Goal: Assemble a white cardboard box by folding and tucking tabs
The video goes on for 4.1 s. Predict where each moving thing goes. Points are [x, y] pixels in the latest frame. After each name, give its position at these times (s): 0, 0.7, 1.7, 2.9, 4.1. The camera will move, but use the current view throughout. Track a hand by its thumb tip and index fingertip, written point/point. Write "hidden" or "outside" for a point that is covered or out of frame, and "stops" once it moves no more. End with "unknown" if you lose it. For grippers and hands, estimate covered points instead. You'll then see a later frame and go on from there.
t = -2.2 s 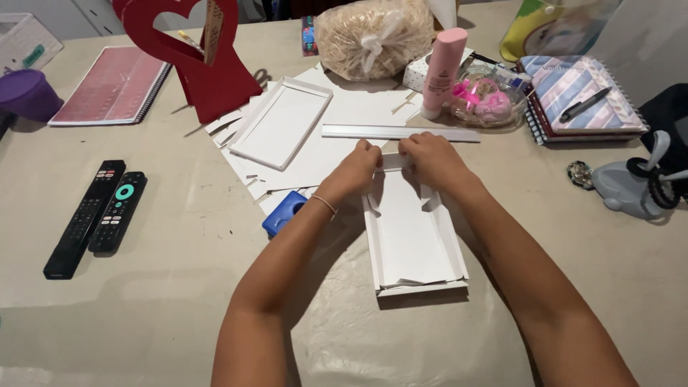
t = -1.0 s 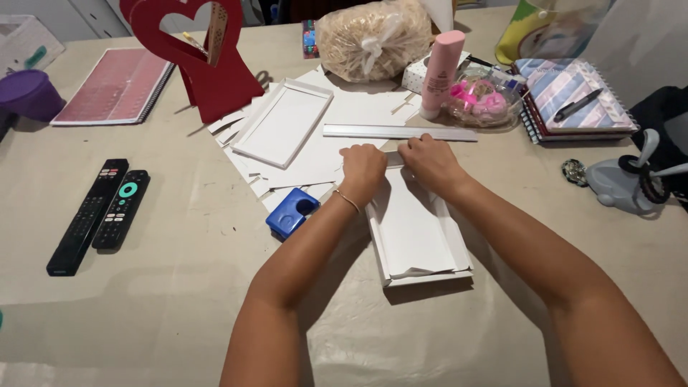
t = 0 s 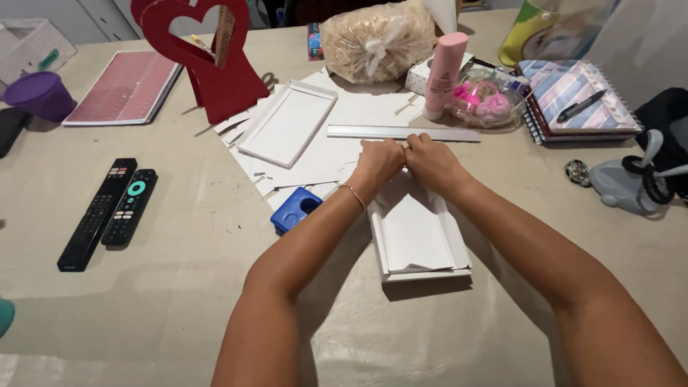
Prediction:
left hand: [391, 151]/[388, 153] [393, 152]/[389, 149] [387, 145]/[389, 146] [375, 159]/[374, 160] [371, 163]/[368, 160]
right hand: [412, 160]/[414, 159] [414, 158]/[413, 156] [401, 154]/[403, 155] [389, 161]/[390, 157] [410, 161]/[411, 157]

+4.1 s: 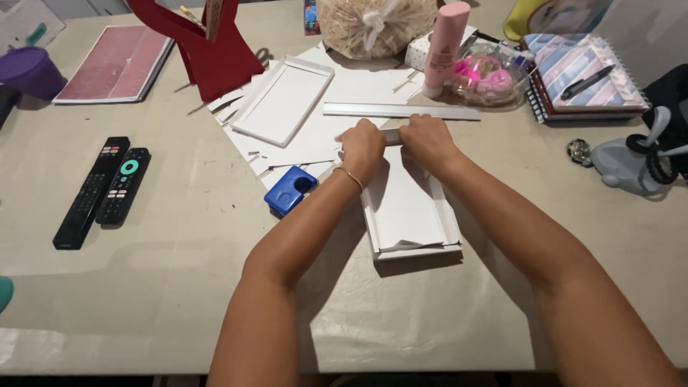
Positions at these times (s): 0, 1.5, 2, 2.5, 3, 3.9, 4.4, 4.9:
white cardboard box with folding tabs: [406, 197] [403, 195] [408, 196] [407, 195] [407, 198] [418, 205] [412, 208] [414, 213]
left hand: [370, 145]/[366, 142] [383, 139]/[375, 132] [394, 144]/[374, 129] [382, 133]/[373, 121] [383, 137]/[390, 122] [379, 124]/[371, 128] [367, 144]/[369, 131] [383, 136]/[383, 133]
right hand: [410, 144]/[410, 139] [406, 142]/[401, 139] [395, 143]/[401, 132] [404, 136]/[404, 123] [407, 138]/[407, 127] [413, 123]/[411, 123] [423, 152]/[420, 135] [415, 151]/[415, 135]

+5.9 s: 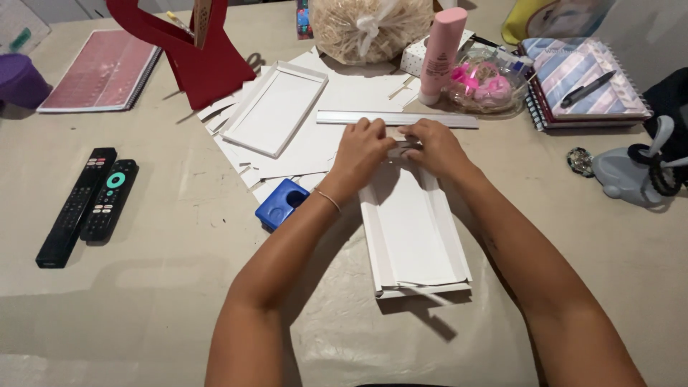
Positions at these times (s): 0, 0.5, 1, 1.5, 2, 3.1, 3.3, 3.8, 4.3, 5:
white cardboard box with folding tabs: [412, 220] [400, 222] [388, 217] [379, 216] [379, 217] [377, 219] [376, 220] [378, 221] [414, 220] [398, 224]
left hand: [385, 158]/[391, 147] [379, 156]/[383, 155] [380, 148]/[383, 146] [368, 146]/[373, 130] [371, 148]/[376, 139] [374, 158]/[378, 146] [373, 156]/[374, 148] [361, 147]/[364, 146] [362, 154]/[363, 150] [358, 170]/[367, 152]
right hand: [406, 157]/[401, 132] [402, 158]/[400, 133] [400, 157]/[395, 127] [400, 155]/[395, 140] [398, 150]/[396, 139] [399, 159]/[396, 146] [405, 153]/[405, 152] [409, 163]/[408, 156] [412, 150]/[410, 147] [424, 170]/[415, 156]

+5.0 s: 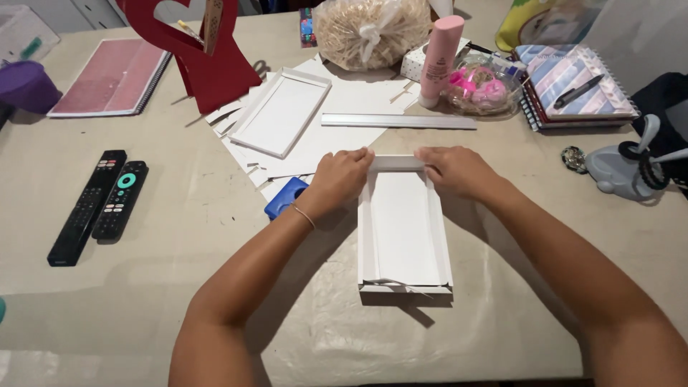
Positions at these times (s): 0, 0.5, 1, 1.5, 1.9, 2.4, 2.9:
white cardboard box with folding tabs: [402, 224] [401, 221] [365, 215] stops
left hand: [363, 172]/[370, 154] [361, 165]/[363, 151] [353, 168]/[351, 165] [355, 167]/[351, 166] [358, 157]/[356, 161] [359, 158]/[354, 162] [359, 156]/[357, 156]
right hand: [426, 170]/[418, 157] [416, 160]/[419, 154] [389, 156]/[400, 163] [376, 147]/[384, 152] [374, 144]/[383, 154] [376, 162]/[383, 148] [376, 149]/[379, 155]

